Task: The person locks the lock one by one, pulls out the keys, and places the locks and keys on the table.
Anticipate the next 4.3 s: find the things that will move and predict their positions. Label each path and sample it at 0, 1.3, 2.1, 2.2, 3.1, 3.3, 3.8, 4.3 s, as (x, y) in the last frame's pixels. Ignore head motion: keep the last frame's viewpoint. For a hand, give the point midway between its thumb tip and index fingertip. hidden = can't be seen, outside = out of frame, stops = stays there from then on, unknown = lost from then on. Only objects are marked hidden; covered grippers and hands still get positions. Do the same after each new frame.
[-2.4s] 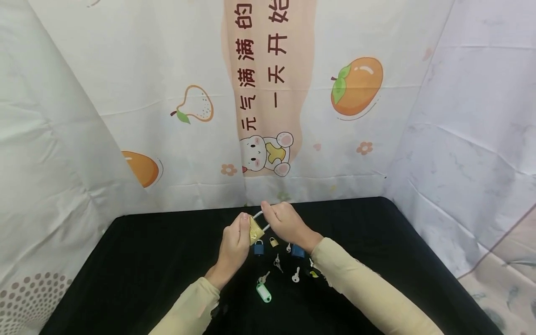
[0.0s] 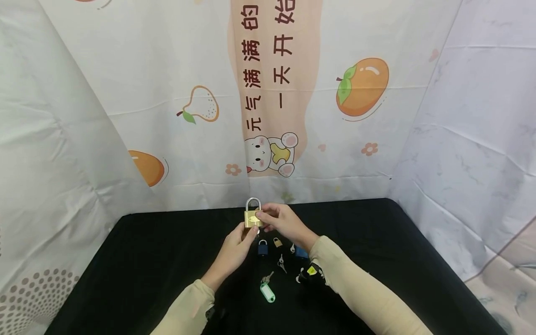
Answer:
large brass padlock: (253, 215) (252, 212) (258, 208) (257, 209) (251, 218) (250, 218) (245, 222) (246, 227)
silver key of the large padlock: (257, 232) (254, 230) (236, 275) (237, 274) (240, 260) stops
left hand: (260, 226) (258, 235) (245, 269) (244, 268) (244, 248) (243, 229) stops
right hand: (260, 214) (259, 212) (265, 209) (264, 210) (258, 218) (256, 219) (254, 223) (255, 228)

